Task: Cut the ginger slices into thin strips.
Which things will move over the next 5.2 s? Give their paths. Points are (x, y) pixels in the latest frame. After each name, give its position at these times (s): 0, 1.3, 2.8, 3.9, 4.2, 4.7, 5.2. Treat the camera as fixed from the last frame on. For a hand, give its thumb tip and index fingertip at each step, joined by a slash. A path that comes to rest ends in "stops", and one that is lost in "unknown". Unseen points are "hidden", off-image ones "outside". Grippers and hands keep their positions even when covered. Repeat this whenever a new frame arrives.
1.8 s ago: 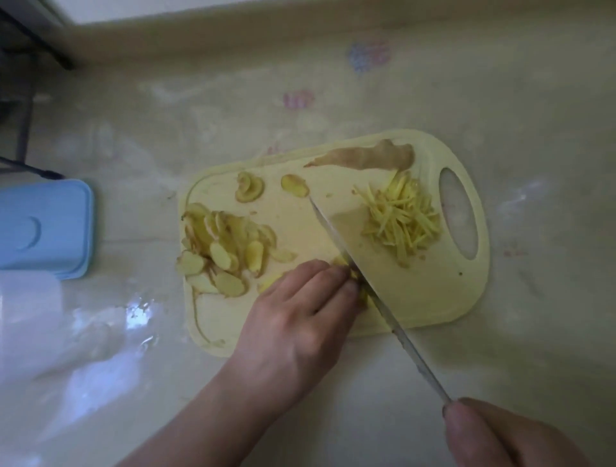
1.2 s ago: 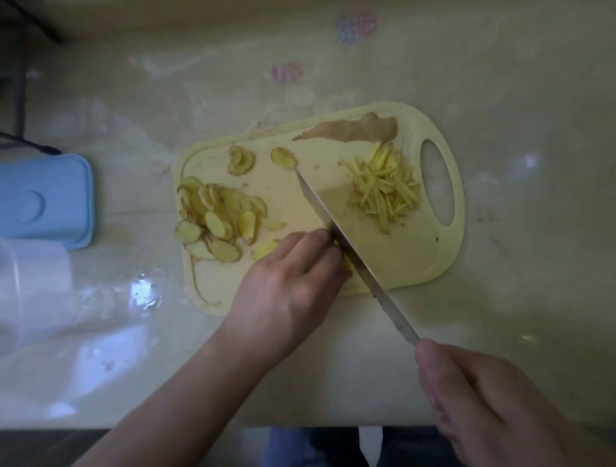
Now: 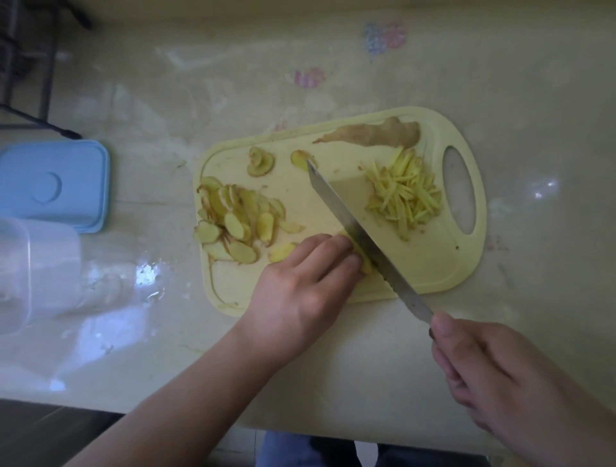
steel kitchen knife with dark handle: (395, 279) (401, 284) (393, 281) (388, 284) (380, 274) (380, 281) (385, 286)
left hand: (349, 262)/(344, 259) (347, 257)/(347, 260) (340, 257)/(345, 257) (339, 252)/(342, 253) (340, 256)/(346, 252) (338, 255)/(343, 256) (332, 258)/(341, 257)
right hand: (444, 327)/(450, 360) (471, 328)/(463, 367) (445, 312)/(404, 351) (471, 337)/(424, 374) (452, 319)/(417, 362) (471, 337)/(409, 359) (446, 333)/(431, 359)

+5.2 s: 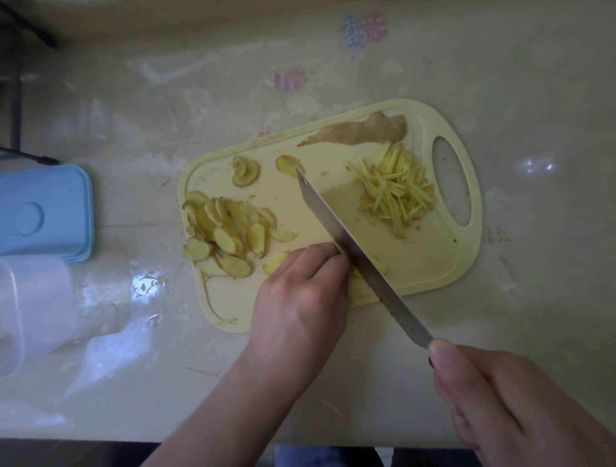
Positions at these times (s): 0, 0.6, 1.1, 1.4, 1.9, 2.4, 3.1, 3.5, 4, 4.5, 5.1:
steel kitchen knife with dark handle: (388, 297) (385, 272) (380, 287) (378, 286) (373, 279) (379, 287) (378, 273) (376, 281) (371, 281) (361, 253) (386, 283)
stack of ginger slices: (349, 266) (349, 264) (347, 264) (346, 262) (342, 256) (346, 261) (340, 254) (342, 258) (339, 257) hidden hidden
left hand: (330, 266)/(340, 264) (333, 271)/(342, 263) (333, 262)/(338, 264) (330, 261)/(337, 265) (332, 261)/(338, 260) (332, 264)/(336, 263) (329, 262)/(336, 263) (331, 267)/(333, 268) (333, 263)/(336, 268) (332, 279)/(341, 271) (323, 328)/(331, 311)
right hand: (456, 348)/(441, 367) (452, 313)/(440, 357) (459, 345)/(448, 381) (463, 350)/(428, 381) (438, 332)/(433, 371) (443, 340)/(439, 383) (427, 316)/(431, 362) (427, 332)/(440, 371) (420, 330)/(429, 361) (406, 279)/(439, 346) (430, 281)/(482, 333)

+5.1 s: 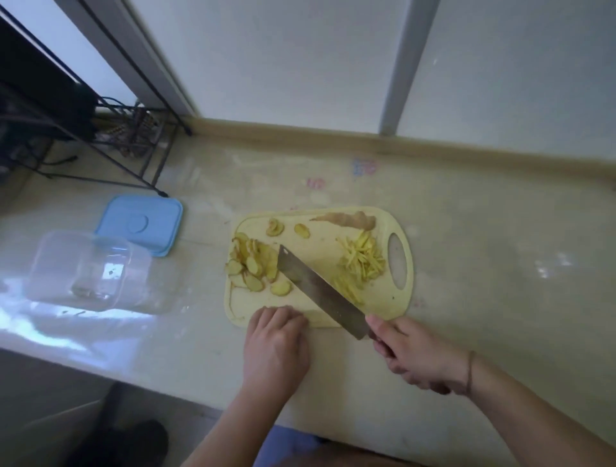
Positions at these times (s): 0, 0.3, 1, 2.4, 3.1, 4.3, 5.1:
steel kitchen knife with dark handle: (340, 307) (373, 262) (370, 295) (347, 314) (367, 316) (355, 312) (363, 322)
small bunch of ginger strips: (348, 290) (373, 239) (357, 263) stops
oval ginger slice: (281, 287) (281, 287) hidden (300, 310) (312, 289) stops
oval ginger slice: hidden (286, 275) (286, 275) (286, 275) hidden (282, 275) (308, 285)
left hand: (297, 333)/(305, 326) (301, 330)/(308, 330) (376, 291)/(353, 277) (292, 306)/(305, 294) (288, 221)/(292, 218) (282, 279)/(281, 277) (301, 287)/(303, 275)
right hand: (364, 311)/(388, 349) (397, 263)/(416, 299) (375, 322)/(394, 315) (364, 332)/(376, 384) (382, 340)/(391, 389) (372, 338)/(392, 380) (381, 342)/(395, 387)

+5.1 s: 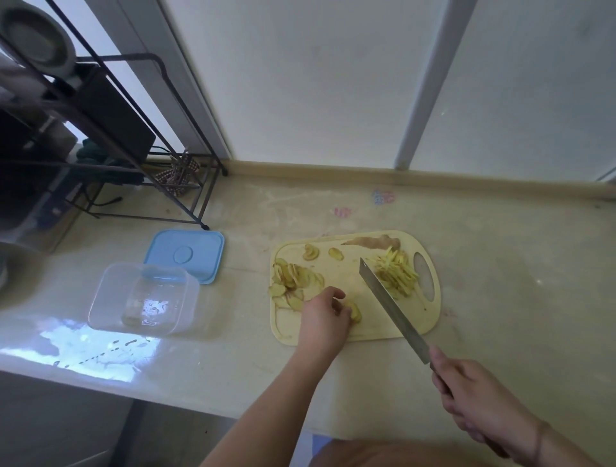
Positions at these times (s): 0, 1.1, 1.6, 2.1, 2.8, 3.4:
steel kitchen knife with dark handle: (407, 329) (390, 332) (388, 336) (389, 340) (391, 339) (398, 334)
oval ginger slice: hidden (341, 302) (331, 305) (322, 307) hidden hidden
left hand: (343, 304)/(343, 294) (336, 302)/(335, 291) (337, 297)/(338, 289) (290, 281)/(296, 280) (345, 301)/(345, 302) (355, 309)/(346, 297)
right hand: (427, 346)/(444, 387) (406, 350)/(421, 391) (407, 355)/(418, 395) (407, 359)/(418, 398) (410, 358)/(421, 399) (416, 351)/(427, 392)

